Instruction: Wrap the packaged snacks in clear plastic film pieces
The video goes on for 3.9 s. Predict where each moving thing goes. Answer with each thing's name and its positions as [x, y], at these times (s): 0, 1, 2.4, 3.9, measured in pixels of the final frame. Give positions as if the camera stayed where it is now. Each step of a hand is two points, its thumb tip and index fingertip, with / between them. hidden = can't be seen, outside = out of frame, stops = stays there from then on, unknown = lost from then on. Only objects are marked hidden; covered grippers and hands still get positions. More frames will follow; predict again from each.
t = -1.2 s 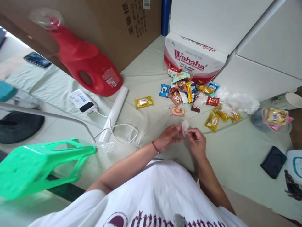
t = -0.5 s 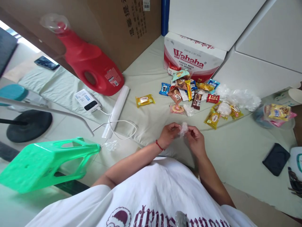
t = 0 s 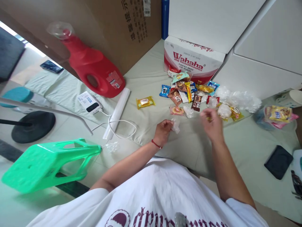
clear plastic film sheet: [176, 125] [173, 123] [177, 135] [175, 130]
left hand: [176, 121]/[173, 124] [169, 120]/[167, 125] [169, 122]/[165, 123] [156, 111]/[152, 110]
right hand: [198, 114]/[200, 111] [182, 127]/[179, 127] [193, 134]/[195, 127] [196, 128]/[199, 130]

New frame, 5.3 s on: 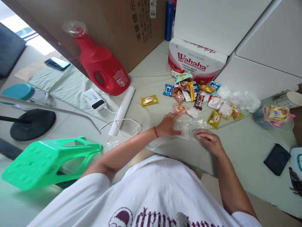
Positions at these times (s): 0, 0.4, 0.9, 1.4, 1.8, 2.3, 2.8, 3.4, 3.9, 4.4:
clear plastic film sheet: [189, 129] [187, 127] [186, 135] [185, 139] [182, 138] stops
pink snack packet: [180, 109] [180, 109] [180, 109] [180, 109] [177, 109] [192, 114] [177, 127] [181, 134] stops
pink snack packet: hidden hidden hidden hidden hidden hidden hidden [184, 83] [194, 75] [189, 114]
left hand: [182, 134]/[184, 116] [170, 134]/[168, 136] [166, 130]/[170, 132] [171, 130]/[174, 121] [172, 132]/[175, 122] [173, 134]/[175, 122] [170, 129]/[174, 120] stops
right hand: [198, 138]/[197, 137] [207, 141]/[205, 140] [219, 140]/[215, 142] [214, 153]/[213, 154] [177, 111]/[177, 105] [196, 110]/[191, 107] [182, 136]/[176, 130] [187, 126]/[183, 122] [198, 71]/[198, 77] [203, 118]/[200, 118]

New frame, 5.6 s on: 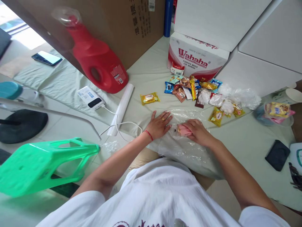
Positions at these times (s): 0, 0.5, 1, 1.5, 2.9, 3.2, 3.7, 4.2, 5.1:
clear plastic film sheet: [183, 137] [183, 137] [185, 134] [185, 131] [182, 130] [178, 130] [177, 129] [179, 128] [184, 128]
left hand: [171, 125]/[174, 117] [165, 130]/[169, 117] [169, 153]/[176, 137] [166, 142]/[172, 132] [158, 130]/[161, 125] [170, 130]/[168, 114] [167, 122]/[167, 126] [158, 120]/[159, 122] [176, 132]/[180, 127]
right hand: [187, 134]/[181, 124] [194, 144]/[192, 130] [203, 153]/[199, 152] [201, 126]/[201, 129] [200, 122]/[195, 121] [184, 131]/[181, 132] [181, 132]/[180, 130] [181, 120]/[182, 122] [178, 114]/[176, 116]

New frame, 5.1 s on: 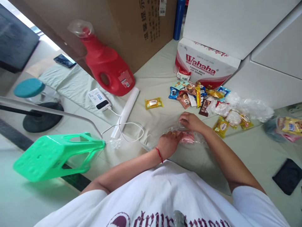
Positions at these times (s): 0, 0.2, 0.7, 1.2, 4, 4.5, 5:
clear plastic film sheet: [185, 136] [185, 136] [178, 138] [177, 139] outside outside hidden
pink snack packet: [187, 139] [187, 138] [180, 138] [180, 138] outside outside hidden
pink snack packet: [187, 137] [187, 137] [180, 136] [180, 137] outside outside hidden
left hand: [176, 140]/[181, 134] [175, 140]/[181, 134] [170, 131]/[172, 129] [164, 129]/[163, 134] [165, 138]/[165, 138] [166, 140]/[167, 140] [166, 139]/[168, 140]
right hand: [180, 122]/[178, 123] [181, 121]/[179, 123] [181, 137]/[175, 135] [182, 145]/[176, 141] outside/[300, 133] outside unknown

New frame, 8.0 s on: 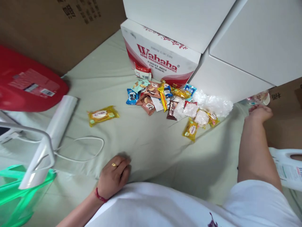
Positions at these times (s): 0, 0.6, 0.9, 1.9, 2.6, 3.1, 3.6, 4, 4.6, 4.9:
clear plastic film sheet: [191, 109] [191, 117] [145, 154] [151, 154] [156, 153] [154, 154] [148, 158] [147, 157] [145, 166] [146, 163]
left hand: [126, 164]/[131, 164] [134, 168]/[136, 161] [147, 152]/[147, 154] [145, 161]/[143, 154] [128, 148]/[126, 149] [121, 154]/[126, 151] [122, 140]/[126, 142] [125, 143]/[126, 144] [107, 153]/[110, 152] [115, 156]/[111, 138]
right hand: [263, 102]/[260, 100] [189, 122]/[191, 123] [151, 163]/[155, 162] [164, 155]/[166, 153] [185, 156]/[186, 155] [144, 141]/[142, 137] [137, 140]/[134, 141] [136, 144]/[133, 144] [172, 204]/[165, 200] [170, 162]/[172, 149]

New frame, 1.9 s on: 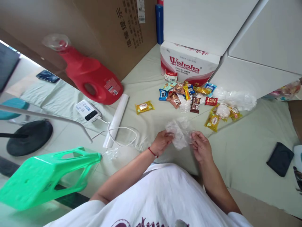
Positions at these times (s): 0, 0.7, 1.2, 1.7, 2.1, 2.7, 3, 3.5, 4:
clear plastic film sheet: [181, 133] [183, 135] [182, 136] [178, 138] [177, 136] [175, 145] [175, 142] [182, 140] [189, 142]
left hand: [177, 136]/[174, 134] [163, 129]/[160, 131] [158, 133]/[160, 133] [159, 123]/[160, 126] [160, 126]/[160, 127] [149, 132]/[149, 132] [158, 130]/[155, 117] [160, 120]/[160, 122] [175, 126]/[177, 118]
right hand: [192, 133]/[192, 135] [209, 139]/[209, 141] [174, 125]/[172, 122] [168, 125]/[165, 126] [169, 125]/[166, 126] [198, 177]/[192, 174] [196, 142]/[196, 135] [206, 135]/[204, 135] [211, 140]/[210, 140]

